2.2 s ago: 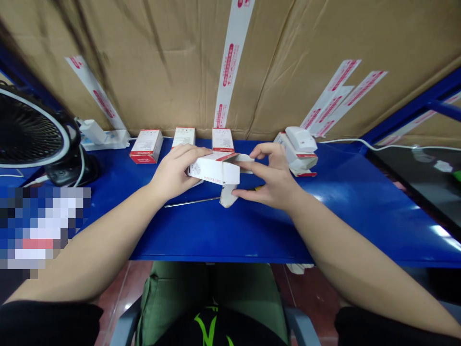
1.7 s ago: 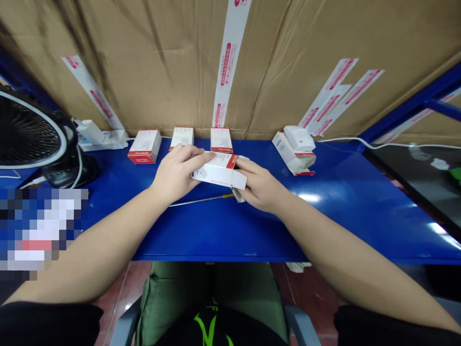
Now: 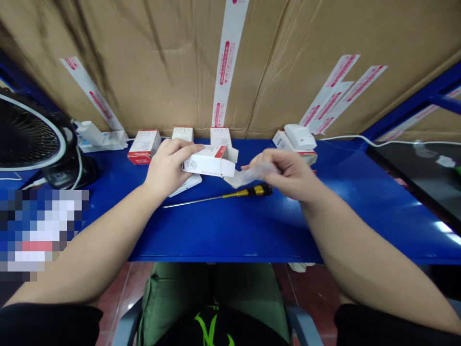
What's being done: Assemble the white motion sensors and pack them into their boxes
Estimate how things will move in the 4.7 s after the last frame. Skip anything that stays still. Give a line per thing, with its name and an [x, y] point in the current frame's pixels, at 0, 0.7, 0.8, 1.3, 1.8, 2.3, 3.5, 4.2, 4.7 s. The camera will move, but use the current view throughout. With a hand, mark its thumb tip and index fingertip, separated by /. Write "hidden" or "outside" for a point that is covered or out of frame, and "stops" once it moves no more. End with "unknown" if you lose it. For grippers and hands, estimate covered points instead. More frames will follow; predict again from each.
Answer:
red and white cardboard box: [207, 161] [239, 160] [256, 153] [256, 149] [253, 147] [254, 146] [259, 146] stops
clear plastic bag: hidden [269, 170] [276, 166] [268, 162] [262, 158] [257, 156] [220, 161] [214, 160] [212, 170]
white motion sensor: [187, 184] [187, 184] [187, 184] [187, 184] [191, 176] [196, 178] [213, 190] stops
left hand: [198, 164]/[203, 148] [205, 174]/[212, 154] [201, 171]/[207, 152] [199, 175]/[198, 160] [199, 185]/[200, 164] [205, 188]/[206, 168] [210, 161]/[208, 161] [208, 161]/[182, 167] [222, 182]/[204, 164]

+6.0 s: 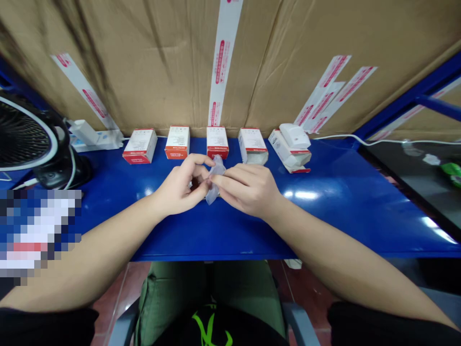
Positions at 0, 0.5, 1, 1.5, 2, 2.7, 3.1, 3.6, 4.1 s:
clear plastic bag: [215, 179] [213, 170] [209, 165] [216, 171] [212, 174] [214, 174] [219, 173] [209, 164] [194, 152]
left hand: [209, 185]/[213, 170] [199, 173]/[199, 163] [209, 183]/[210, 177] [206, 179]/[211, 173] [204, 182]/[213, 154] [201, 182]/[216, 156] [200, 182]/[217, 157] [194, 175]/[205, 147] [185, 167]/[190, 137]
right hand: [218, 180]/[210, 180] [221, 181]/[225, 187] [228, 172]/[215, 169] [222, 176]/[226, 183] [227, 175]/[222, 180] [221, 174]/[230, 161] [230, 162]/[228, 168] [233, 161]/[228, 161] [208, 194]/[204, 183]

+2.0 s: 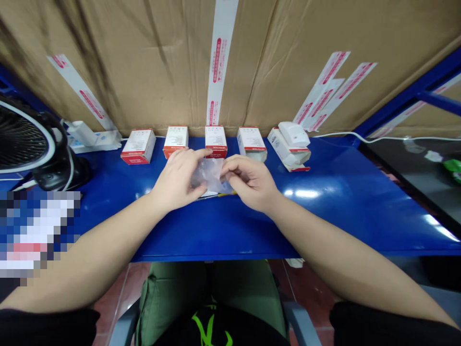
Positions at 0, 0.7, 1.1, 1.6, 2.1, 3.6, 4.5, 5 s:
clear plastic bag: [210, 174] [212, 174] [217, 173] [207, 164] [192, 152] [204, 171] [205, 176] [204, 176]
white motion sensor: [207, 189] [207, 189] [207, 189] [207, 189] [198, 186] [220, 169] [205, 176] [205, 176]
left hand: [202, 182]/[210, 153] [199, 182]/[214, 156] [199, 182]/[215, 157] [192, 175]/[202, 146] [183, 167]/[187, 137] [215, 191]/[214, 156] [219, 187]/[218, 162] [215, 186]/[210, 157]
right hand: [225, 175]/[220, 180] [219, 174]/[228, 160] [228, 162]/[226, 167] [230, 160]/[226, 161] [206, 194]/[202, 183] [223, 189]/[239, 162] [213, 184]/[212, 188] [215, 190]/[216, 195]

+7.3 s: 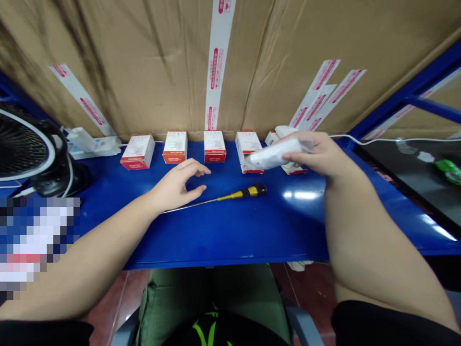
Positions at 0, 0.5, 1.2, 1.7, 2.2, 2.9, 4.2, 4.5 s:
red and white cardboard box: [249, 148] [249, 148] [249, 148] [249, 148] [249, 148] [247, 150] [220, 189] [215, 176]
clear plastic bag: [277, 153] [263, 163] [255, 161] [253, 161] [251, 159] hidden hidden hidden
white motion sensor: [274, 154] [263, 163] [255, 161] [253, 161] [251, 159] hidden hidden hidden
left hand: [204, 184]/[210, 176] [205, 189]/[211, 187] [206, 191]/[211, 190] [205, 192]/[211, 191] [206, 194]/[212, 192] [206, 193]/[212, 192] [210, 189]/[220, 168] [207, 188]/[209, 171]
right hand: [276, 155]/[276, 146] [259, 168]/[261, 163] [254, 169]/[254, 162] [252, 169]/[250, 164] [250, 159]/[245, 156] [239, 168]/[243, 163] [223, 199]/[218, 184] [239, 193]/[234, 175]

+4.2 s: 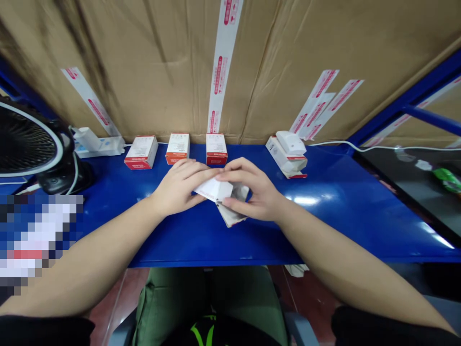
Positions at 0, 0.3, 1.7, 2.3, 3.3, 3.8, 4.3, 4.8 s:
red and white cardboard box: [222, 190] [218, 178] [212, 185] [218, 190] [248, 149] stops
white motion sensor front cover: [290, 141] [290, 141] [290, 141] [290, 141] [290, 141] [294, 141] [291, 140] [297, 130]
left hand: [212, 190]/[222, 170] [208, 189]/[211, 173] [211, 188]/[223, 175] [216, 194]/[225, 185] [181, 173]/[184, 155] [183, 174]/[187, 156] [185, 175]/[188, 161] [187, 167]/[189, 154]
right hand: [224, 200]/[220, 186] [240, 194]/[236, 177] [228, 187]/[221, 188] [217, 203]/[223, 186] [242, 162]/[253, 157] [285, 141]/[291, 130] [278, 154]/[289, 139] [283, 142]/[294, 127]

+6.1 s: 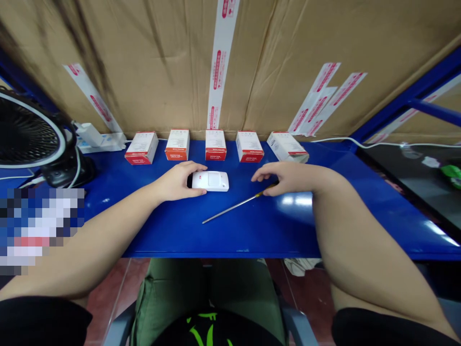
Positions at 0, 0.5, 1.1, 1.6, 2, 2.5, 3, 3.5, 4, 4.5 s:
white motion sensor front cover: [210, 180] [215, 183] [230, 172] [238, 176] [234, 179] [232, 179] [231, 179] [237, 176] [241, 178] [241, 178]
white motion sensor back plate: [210, 187] [213, 190] [211, 184] [206, 178] [209, 177] [209, 173] [209, 175] [206, 170] [207, 161] [246, 160]
left hand: [204, 191]/[207, 171] [208, 195]/[213, 173] [205, 195]/[209, 161] [198, 189]/[209, 167] [199, 186]/[209, 165] [199, 183]/[205, 165] [194, 179]/[203, 173] [195, 175]/[200, 166] [197, 171]/[198, 160] [212, 189]/[216, 162]
right hand: [262, 192]/[253, 186] [211, 195]/[206, 179] [226, 183]/[221, 166] [235, 184]/[234, 171] [222, 187]/[214, 173] [225, 181]/[216, 172] [225, 180]/[212, 176] [231, 179]/[225, 174] [230, 178]/[230, 163] [241, 174]/[246, 167]

